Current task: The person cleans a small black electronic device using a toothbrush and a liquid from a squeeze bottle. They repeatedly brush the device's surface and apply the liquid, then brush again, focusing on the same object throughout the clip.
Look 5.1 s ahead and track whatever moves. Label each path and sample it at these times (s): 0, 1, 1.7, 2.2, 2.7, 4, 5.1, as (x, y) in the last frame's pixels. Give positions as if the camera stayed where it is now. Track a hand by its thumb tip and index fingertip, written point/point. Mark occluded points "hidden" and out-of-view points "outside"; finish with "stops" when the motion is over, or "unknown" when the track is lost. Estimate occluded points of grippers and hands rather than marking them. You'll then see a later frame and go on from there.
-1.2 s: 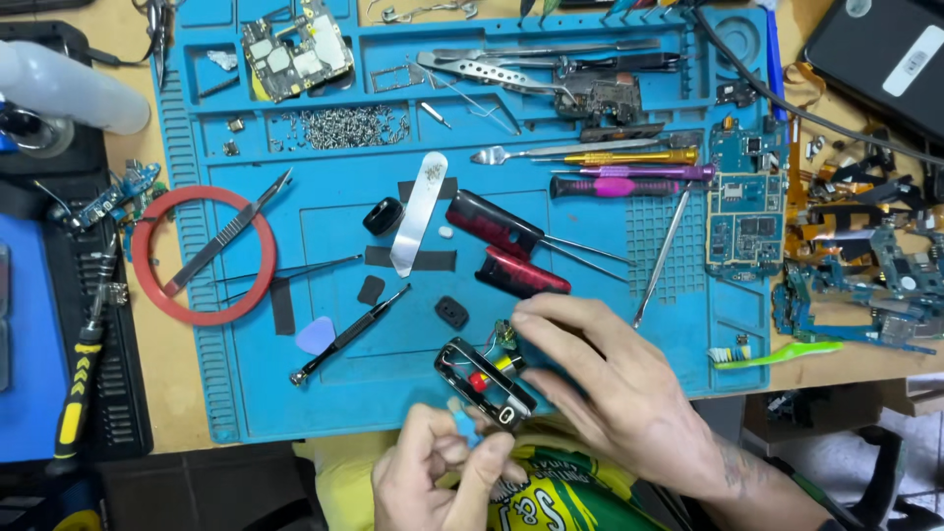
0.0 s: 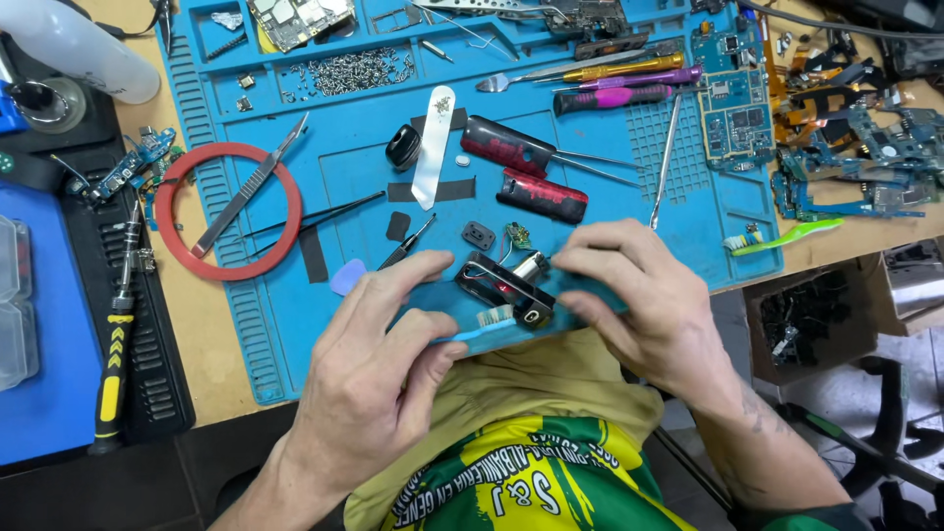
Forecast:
small black electronic device: (504, 289) (510, 296) (514, 306) (527, 310) (526, 307) (523, 314) (515, 318)
blue toothbrush: (472, 332) (488, 342) (495, 363) (522, 355) (524, 350) (366, 353) (360, 352)
small black pod cartridge: (403, 146) (403, 146) (403, 146) (403, 146) (403, 146) (403, 146) (343, 112)
left hand: (459, 341)/(446, 336) (483, 339)/(471, 330) (507, 368)/(487, 346) (549, 361)/(520, 344) (546, 330)/(518, 343) (397, 354)/(380, 352) (373, 129)/(355, 115)
right hand: (555, 306)/(555, 261) (545, 339)/(551, 308) (545, 325)/(546, 274) (580, 317)/(551, 288) (559, 320)/(555, 289) (544, 319)/(556, 291) (541, 333)/(546, 295)

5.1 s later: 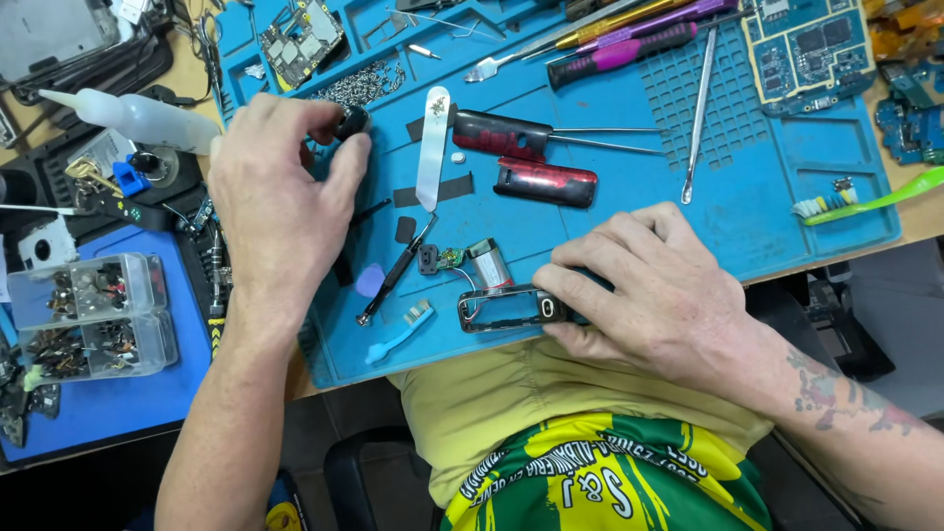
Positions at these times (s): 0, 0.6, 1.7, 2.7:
small black electronic device: (510, 307) (507, 310) (527, 318) (530, 319)
translucent squeeze bottle: (155, 122) (155, 122) (481, 404) (499, 403)
small black pod cartridge: (348, 122) (360, 139) stops
left hand: (363, 135)/(343, 126) (155, 146)/(51, 128) (495, 416)/(463, 355) (503, 406)/(474, 355)
right hand: (538, 321)/(546, 280) (534, 322)/(541, 280) (557, 319)/(567, 292) (559, 318)/(572, 293)

